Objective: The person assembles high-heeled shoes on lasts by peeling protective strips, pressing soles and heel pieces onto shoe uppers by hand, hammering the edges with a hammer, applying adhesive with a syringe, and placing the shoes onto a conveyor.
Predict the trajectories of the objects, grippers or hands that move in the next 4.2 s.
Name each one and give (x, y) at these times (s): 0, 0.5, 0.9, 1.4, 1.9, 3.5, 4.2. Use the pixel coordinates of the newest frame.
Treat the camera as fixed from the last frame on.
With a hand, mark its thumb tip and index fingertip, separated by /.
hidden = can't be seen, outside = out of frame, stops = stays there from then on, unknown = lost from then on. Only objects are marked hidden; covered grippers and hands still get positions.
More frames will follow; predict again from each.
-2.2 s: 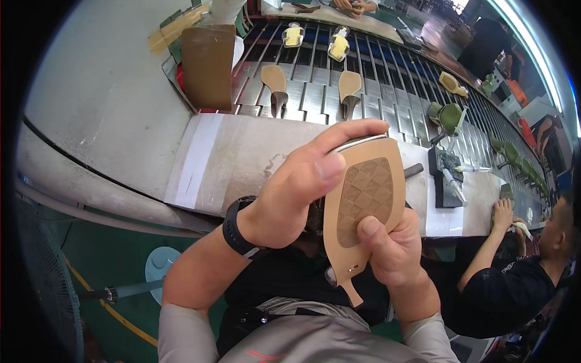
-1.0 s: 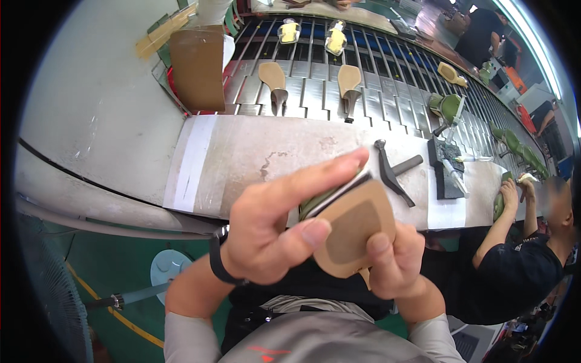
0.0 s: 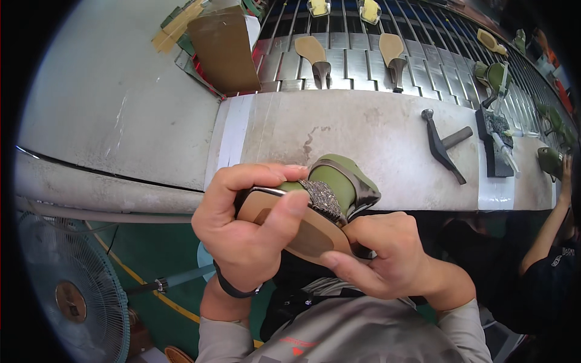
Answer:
green-lasted high-heeled shoe with tan sole: (318, 207) (363, 140) (356, 132) (307, 137) (394, 154) (355, 171) (360, 167)
left hand: (290, 190)/(276, 171) (345, 40)/(356, 28) (347, 30)/(360, 31) (253, 56)/(289, 32) (287, 77)/(337, 87) (323, 92)/(371, 133) (363, 83)/(369, 102)
right hand: (326, 251)/(348, 247) (387, 170)/(370, 184) (375, 150)/(358, 168) (316, 176)/(334, 196) (464, 114)/(448, 97) (374, 185)/(372, 159) (372, 127)/(380, 112)

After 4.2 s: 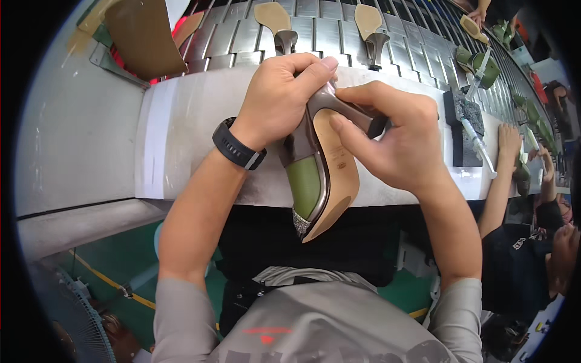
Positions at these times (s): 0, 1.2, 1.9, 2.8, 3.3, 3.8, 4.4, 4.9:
green-lasted high-heeled shoe with tan sole: (320, 159) (310, 164) (316, 163) (251, 171) (249, 164) (264, 151) (270, 149) (264, 143)
left hand: (327, 59)/(333, 80) (325, 75)/(326, 80) (333, 75)/(329, 81) (266, 201)/(237, 154) (268, 202)/(244, 159) (271, 188)/(258, 135) (272, 187)/(263, 141) (270, 183)/(262, 141)
right hand: (335, 115)/(346, 96) (302, 127)/(323, 122) (310, 144)/(316, 114) (269, 181)/(254, 134) (260, 186)/(250, 137) (283, 165)/(265, 121) (292, 150)/(274, 121) (291, 162)/(269, 127)

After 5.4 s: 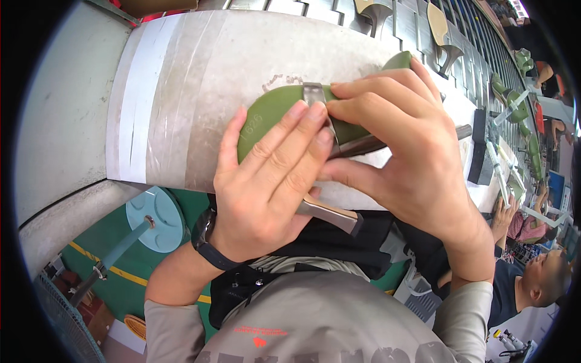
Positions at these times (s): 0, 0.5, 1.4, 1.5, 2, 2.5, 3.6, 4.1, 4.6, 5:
green-lasted high-heeled shoe with tan sole: (322, 127) (327, 124) (333, 122) (340, 120) (362, 131) (360, 126) (359, 131) (345, 138) (333, 133) (333, 133)
black cobbler's hammer: (463, 132) (463, 132) (463, 132) (463, 132) (447, 152) (506, 133) (472, 144) (390, 234) (354, 240) (341, 251)
left hand: (308, 176)/(328, 124) (316, 160)/(333, 83) (314, 146)/(344, 65) (317, 150)/(344, 69) (362, 151)/(388, 61) (351, 160)/(389, 67) (339, 162)/(376, 58) (339, 169)/(369, 58) (327, 147)/(322, 91) (324, 144)/(320, 94)
right hand: (336, 167)/(341, 110) (368, 138)/(378, 70) (343, 141)/(353, 79) (346, 136)/(368, 68) (443, 153)/(432, 124) (456, 130)/(436, 106) (416, 164)/(419, 126) (336, 221)/(361, 184) (317, 237)/(331, 204) (310, 239)/(321, 211)

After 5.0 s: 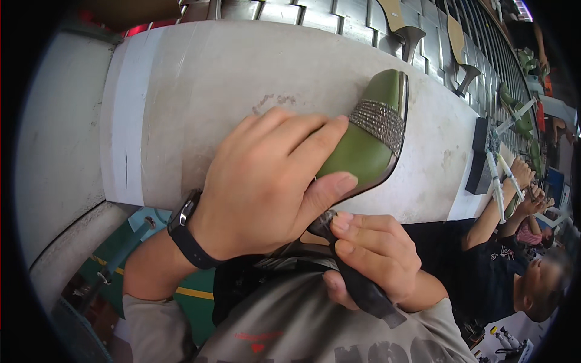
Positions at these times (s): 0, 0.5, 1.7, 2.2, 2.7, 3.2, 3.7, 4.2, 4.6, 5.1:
green-lasted high-heeled shoe with tan sole: (350, 163) (323, 179) (344, 171) (367, 152) (435, 109) (468, 236) (380, 279) (312, 168) stops
black cobbler's hammer: (356, 277) (369, 272) (393, 275) (486, 172) (450, 137) (514, 344) (485, 345) (424, 253) (428, 244) (424, 285)
left hand: (340, 176)/(336, 120) (336, 142)/(337, 109) (348, 139)/(348, 108) (373, 174)/(379, 78) (433, 173)/outside (471, 235)/(543, 177) (402, 297)/(441, 314) (341, 217)/(340, 214) (348, 224)/(342, 219) (341, 219)/(349, 216)
right hand: (324, 260)/(337, 239) (331, 257)/(349, 238) (359, 235)/(380, 217) (450, 153)/(444, 136) (428, 101)/(419, 96) (488, 351)/(523, 301) (460, 350)/(470, 320) (402, 248)/(396, 225) (407, 246)/(402, 218) (383, 284)/(392, 261)

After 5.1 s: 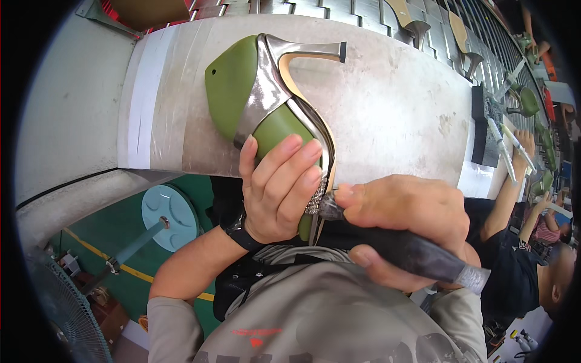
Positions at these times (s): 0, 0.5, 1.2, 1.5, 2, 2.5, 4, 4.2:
green-lasted high-heeled shoe with tan sole: (272, 123) (277, 118) (283, 127) (281, 132) (286, 129) (293, 123) (293, 132) (296, 132)
black cobbler's hammer: (404, 245) (430, 252) (425, 132) (391, 80) (383, 36) (418, 135) (405, 78) (389, 87)
left hand: (315, 183)/(310, 167) (318, 180)/(322, 167) (327, 211)/(332, 196) (334, 221)/(339, 207) (336, 216)/(341, 203) (323, 231)/(314, 166) (279, 64)/(288, 46) (288, 59)/(298, 43)
right hand: (353, 246)/(357, 211) (385, 266)/(397, 215) (383, 161)/(377, 143) (359, 105)/(350, 99) (331, 81)/(328, 77) (384, 103)/(372, 91) (384, 41)/(368, 64) (403, 50)/(371, 60)

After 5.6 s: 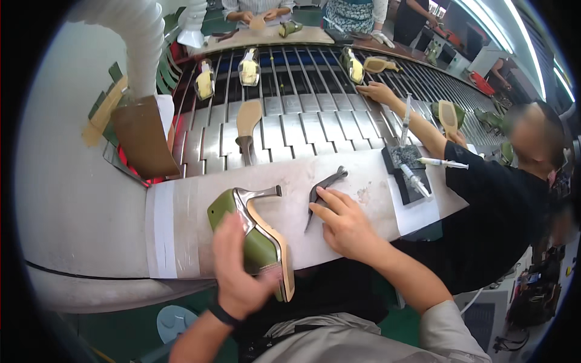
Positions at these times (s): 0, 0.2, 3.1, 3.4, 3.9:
green-lasted high-heeled shoe with tan sole: (254, 236) (243, 236) (338, 109) stops
shoe upper on green last: (249, 69) (249, 69) (239, 68) (222, 142) (179, 268)
tan sole with metallic heel: (247, 127) (247, 127) (269, 125) (286, 123) (273, 189)
left hand: (255, 242)/(234, 209) (288, 296)/(264, 263) (237, 93)/(209, 81) (212, 205)/(174, 163) (132, 281)/(109, 252)
right hand: (329, 219)/(313, 199) (322, 222)/(315, 203) (281, 137)/(281, 134) (293, 122)/(293, 126) (265, 221)/(268, 202)

